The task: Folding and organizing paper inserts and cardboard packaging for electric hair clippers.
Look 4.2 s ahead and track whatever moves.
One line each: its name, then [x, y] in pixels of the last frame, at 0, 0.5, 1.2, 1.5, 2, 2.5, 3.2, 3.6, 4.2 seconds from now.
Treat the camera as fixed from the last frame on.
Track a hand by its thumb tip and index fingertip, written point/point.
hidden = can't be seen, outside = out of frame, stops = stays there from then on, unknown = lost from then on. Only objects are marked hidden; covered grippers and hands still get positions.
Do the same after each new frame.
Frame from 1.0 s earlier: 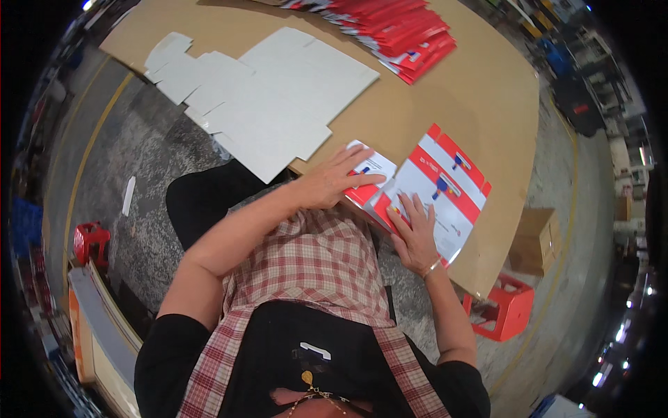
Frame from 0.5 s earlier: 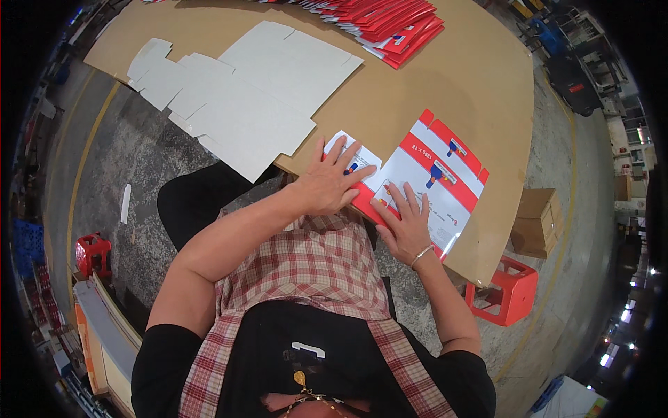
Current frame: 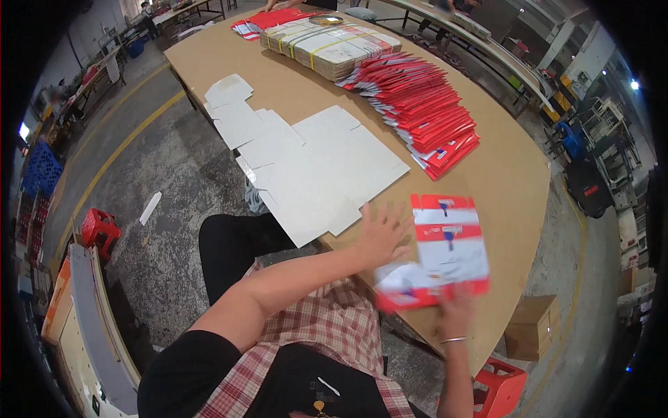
red and white clipper carton: [438, 256] [463, 218] [452, 151] stops
red and white clipper carton: [308, 167] [308, 167] [308, 167] [313, 163] [387, 252] [406, 263] [407, 271] [411, 282] [408, 262]
left hand: [407, 246]/[410, 215] [377, 254]/[387, 238] [373, 270]/[387, 242] [312, 242]/[319, 211] [383, 326]/[411, 298] [406, 300]/[407, 288] [391, 299]/[412, 289] [402, 325]/[423, 311] [342, 257]/[358, 236]
right hand: [443, 305]/[444, 286] [491, 253]/[500, 239] [446, 218]/[442, 213] [431, 273]/[427, 266] [416, 326]/[419, 320] [444, 307]/[468, 299] [403, 320]/[404, 306] [423, 321]/[432, 311] [380, 291]/[386, 263]

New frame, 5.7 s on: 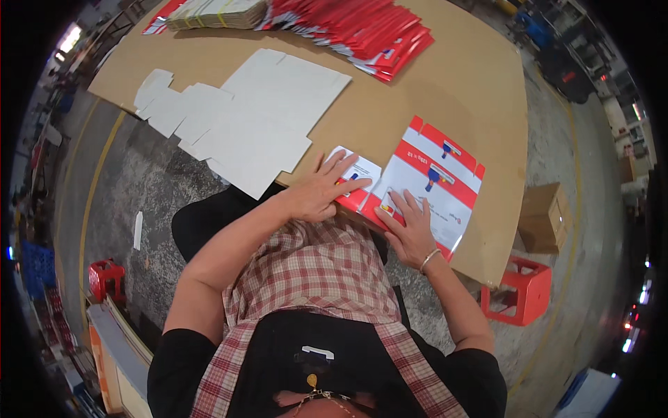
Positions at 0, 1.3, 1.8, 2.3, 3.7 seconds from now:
red and white clipper carton: [423, 193] [451, 91] [403, 60] stops
flat white carton blank: [256, 115] [256, 115] [256, 115] [258, 110] [385, 191]
left hand: [340, 199]/[366, 181] [356, 176]/[367, 159] [338, 183]/[351, 169] [258, 189]/[270, 154] [396, 240]/[406, 224]
right hand: [389, 233]/[377, 209] [476, 118]/[482, 105] [409, 112]/[401, 109] [445, 285]/[446, 281] [432, 231]/[440, 214]

